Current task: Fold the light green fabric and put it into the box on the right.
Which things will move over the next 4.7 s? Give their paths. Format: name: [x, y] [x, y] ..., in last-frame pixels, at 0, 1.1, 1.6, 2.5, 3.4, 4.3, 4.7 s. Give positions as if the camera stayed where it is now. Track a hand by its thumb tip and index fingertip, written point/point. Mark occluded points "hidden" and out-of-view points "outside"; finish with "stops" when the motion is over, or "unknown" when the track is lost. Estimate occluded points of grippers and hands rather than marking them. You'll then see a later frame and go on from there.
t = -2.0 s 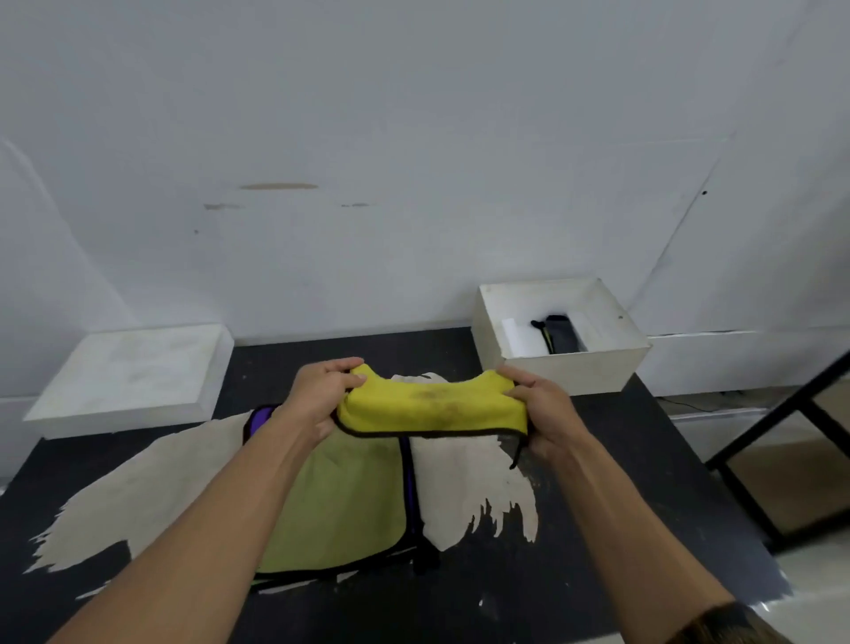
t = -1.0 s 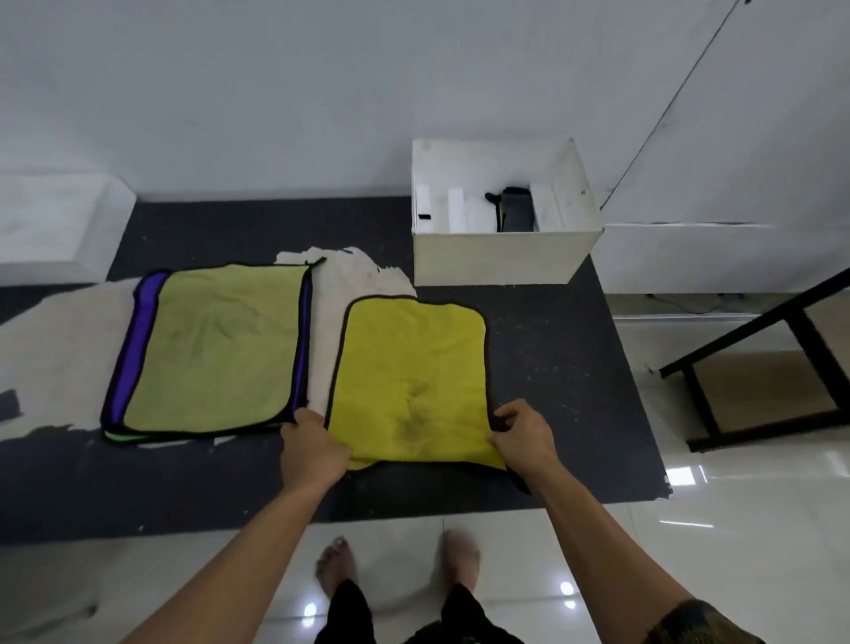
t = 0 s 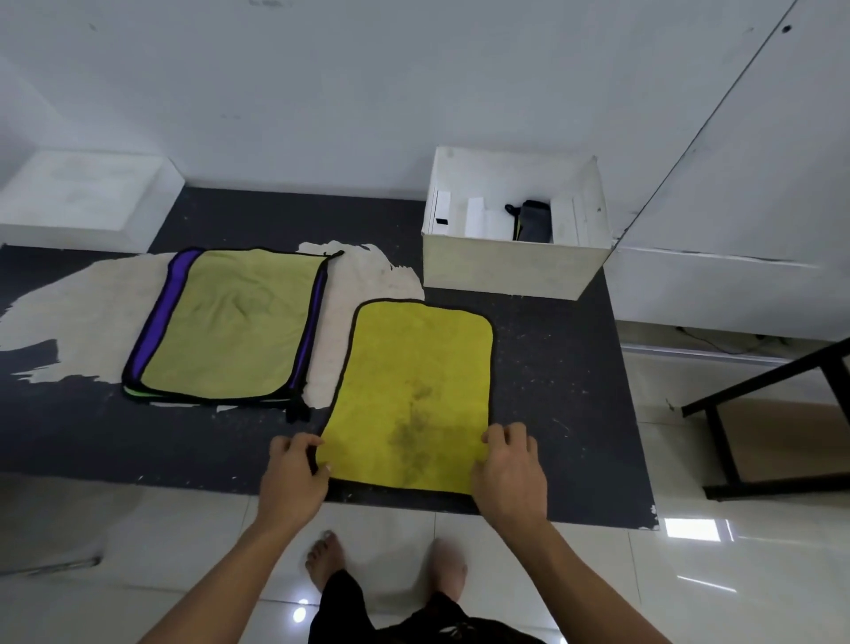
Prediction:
yellow cloth with grey back: [412, 396] [413, 385] [418, 376] [417, 347] stops
left hand: [328, 466]/[320, 443] [334, 493]/[335, 484] [325, 425]/[330, 418] [353, 309]/[352, 306] [358, 353]/[342, 346] [358, 359]/[341, 342] [357, 360]/[344, 353]
right hand: [487, 463]/[486, 442] [460, 471]/[456, 460] [489, 419]/[490, 416] [488, 323]/[491, 323] [480, 358]/[507, 352] [487, 364]/[495, 369] [490, 365]/[493, 376]

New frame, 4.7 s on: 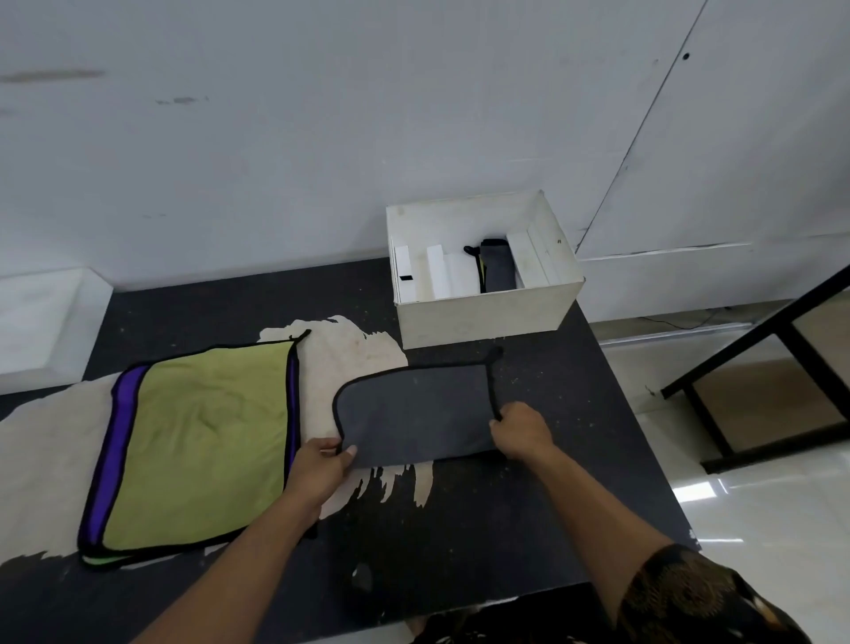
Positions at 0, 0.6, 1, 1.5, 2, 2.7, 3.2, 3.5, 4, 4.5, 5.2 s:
yellow cloth with grey back: [416, 414] [427, 437] [426, 439] [430, 434] [403, 472] [387, 437] stops
left hand: [353, 449]/[337, 442] [355, 459]/[354, 478] [352, 473]/[337, 493] [403, 470]/[407, 431] [447, 371]/[453, 402] [360, 417]/[361, 408] [357, 440]/[348, 427] [343, 445]/[341, 429] [349, 460]/[334, 430] [379, 451]/[366, 405] [380, 456]/[364, 408]
right hand: [494, 420]/[499, 430] [507, 445]/[515, 451] [502, 442]/[509, 448] [489, 427]/[504, 423] [437, 417]/[432, 394] [412, 500]/[403, 485] [417, 493]/[407, 474] [412, 490]/[404, 479] [405, 490]/[403, 475] [397, 452]/[399, 407] [398, 452]/[410, 408]

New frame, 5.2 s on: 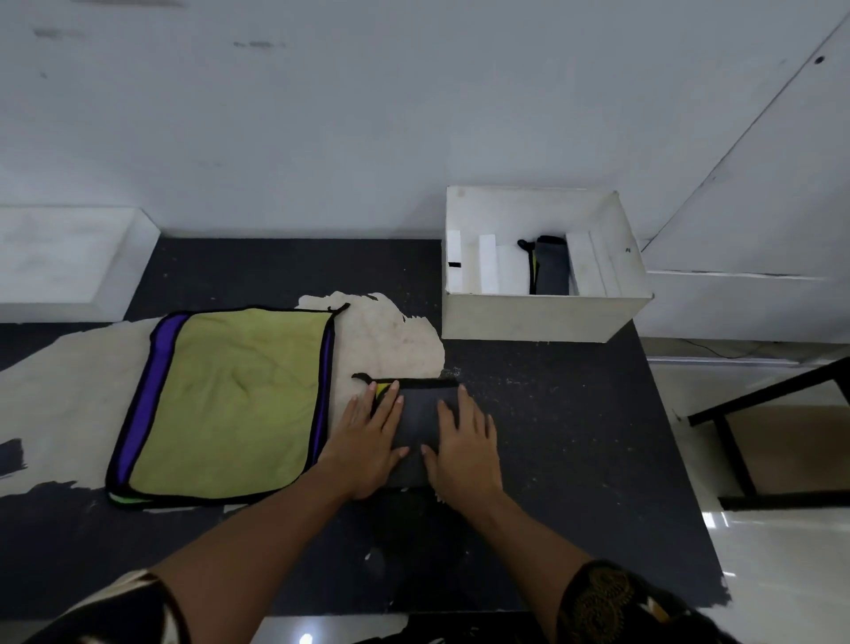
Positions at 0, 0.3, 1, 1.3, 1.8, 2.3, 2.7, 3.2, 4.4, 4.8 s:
yellow cloth with grey back: [416, 432] [422, 427] [437, 467] [439, 468] [420, 437] [413, 433] [414, 436] [413, 426] [442, 387] [556, 317]
left hand: [407, 444]/[397, 393] [408, 431]/[412, 413] [493, 401]/[455, 404] [469, 393]/[441, 396] [406, 393]/[411, 398] [394, 402]/[389, 413] [400, 396]/[381, 393] [417, 458]/[405, 411] [428, 371]/[431, 367] [561, 317]/[548, 283]
right hand: [425, 443]/[443, 401] [443, 443]/[462, 431] [469, 452]/[468, 424] [471, 453]/[469, 433] [451, 487]/[449, 463] [434, 498]/[426, 480] [430, 505]/[424, 493] [428, 480]/[417, 431] [437, 391]/[433, 379] [566, 300]/[563, 296]

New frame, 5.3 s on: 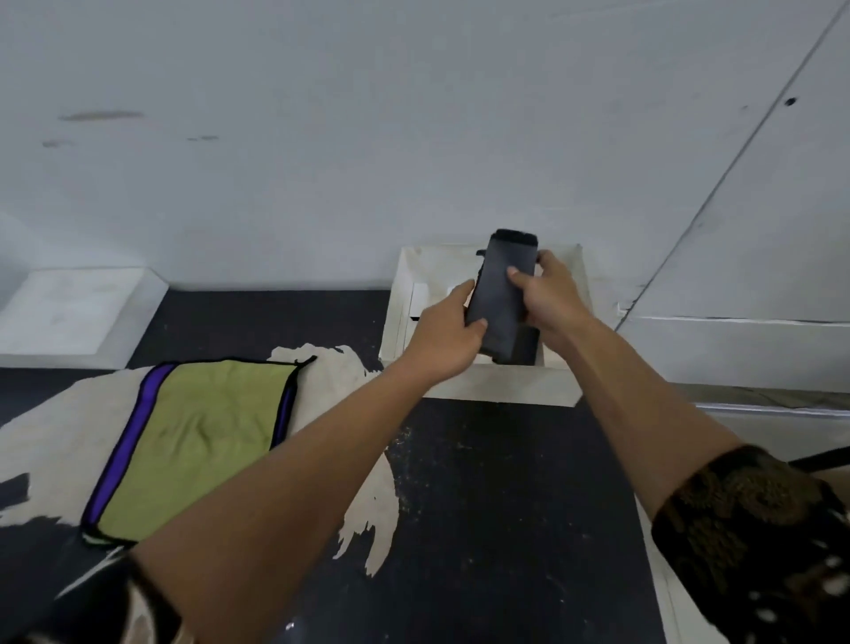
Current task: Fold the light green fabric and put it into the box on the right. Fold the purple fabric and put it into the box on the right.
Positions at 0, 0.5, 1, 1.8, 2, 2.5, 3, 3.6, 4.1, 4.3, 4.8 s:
yellow cloth with grey back: [502, 295] [481, 321] [478, 334] [483, 344] [483, 336] [483, 315] stops
light green cloth with grey back: [197, 441] [197, 441] [197, 441] [197, 441] [197, 441] [197, 441] [197, 441] [202, 457] [191, 443] [187, 434] [182, 430]
left hand: [483, 317]/[477, 276] [455, 335]/[441, 306] [439, 340]/[429, 311] [431, 343]/[419, 307] [408, 352]/[389, 314] [265, 410]/[252, 360] [145, 567]/[166, 513] [150, 555]/[174, 516] [113, 518]/[100, 518] [110, 506]/[116, 498] [75, 480]/[89, 472]
right hand: [511, 266]/[514, 258] [484, 305]/[490, 301] [502, 301]/[508, 278] [464, 318]/[474, 298] [439, 322]/[459, 294] [287, 411]/[318, 367] [215, 564]/[229, 521] [233, 526]/[231, 513] [185, 498]/[180, 481] [168, 491]/[171, 472] [195, 482]/[205, 454]

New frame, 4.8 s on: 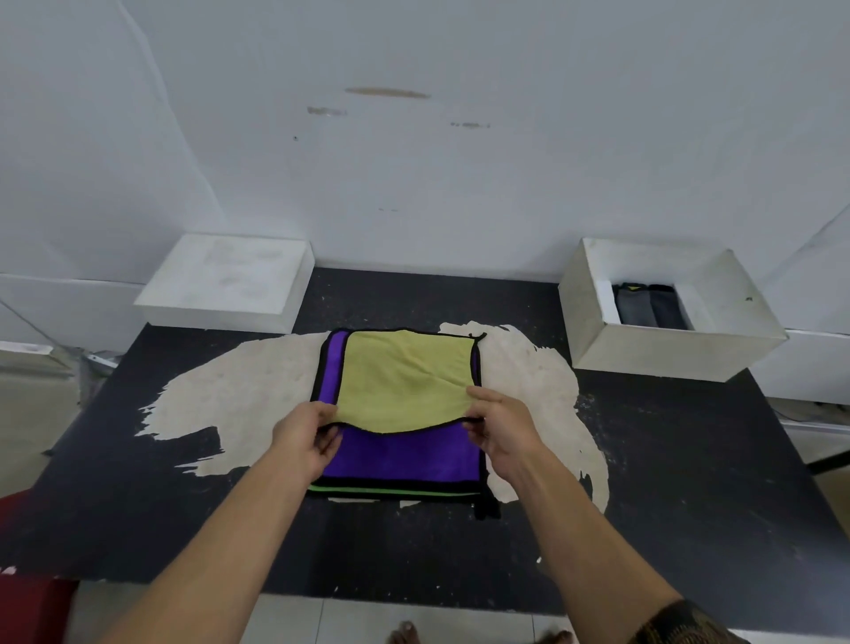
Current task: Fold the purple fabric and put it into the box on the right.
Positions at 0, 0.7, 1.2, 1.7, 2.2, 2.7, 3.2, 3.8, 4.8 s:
light green cloth with grey back: [406, 380] [412, 377] [426, 383] [552, 318] [553, 456] [584, 484] stops
left hand: [338, 413]/[337, 409] [342, 351]/[340, 353] [357, 395]/[377, 388] [476, 307]/[493, 271] [509, 496]/[509, 471] [544, 556]/[545, 521] [548, 487]/[528, 448] [570, 475]/[535, 405] [594, 584]/[564, 520]
right hand: [467, 415]/[464, 394] [493, 368]/[486, 345] [500, 389]/[497, 373] [659, 322]/[657, 289] [636, 500]/[650, 484] [709, 541]/[696, 529] [685, 488]/[682, 459] [618, 471]/[629, 405] [654, 584]/[658, 518]

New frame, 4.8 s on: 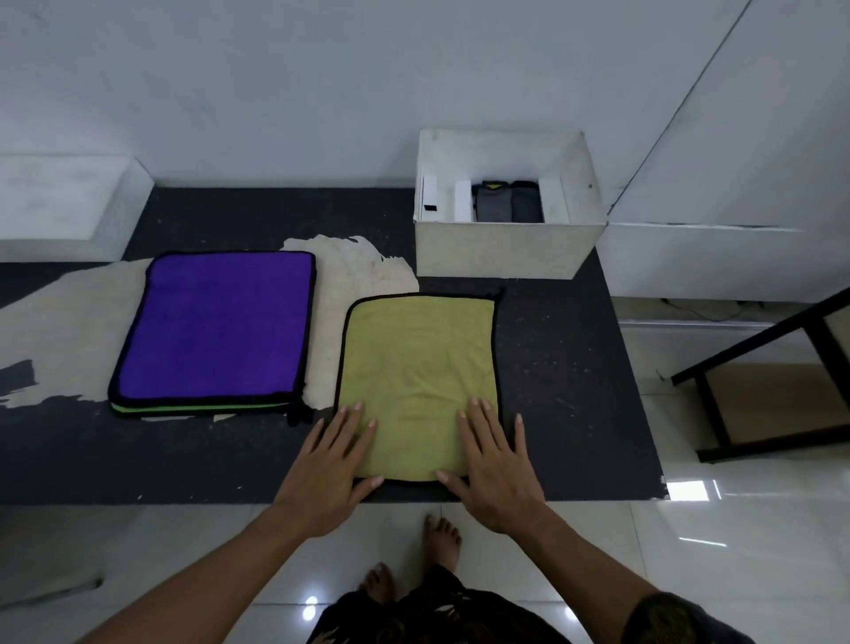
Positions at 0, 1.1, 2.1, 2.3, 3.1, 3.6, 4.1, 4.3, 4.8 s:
light green cloth with grey back: [420, 388] [420, 385] [420, 378] [418, 367] [422, 348] stops
left hand: [382, 473]/[370, 419] [318, 522]/[340, 495] [342, 444]/[356, 438] [344, 422]/[358, 413] [356, 307]/[358, 313] [362, 308]/[349, 302] [357, 341]/[350, 296] [362, 345]/[354, 295] [363, 369]/[352, 304]
right hand: [439, 468]/[465, 411] [487, 492]/[475, 488] [485, 471]/[470, 450] [473, 425]/[473, 420] [495, 305]/[493, 313] [495, 306]/[494, 312] [496, 306]/[498, 306] [493, 314]/[504, 301] [487, 376]/[495, 336]

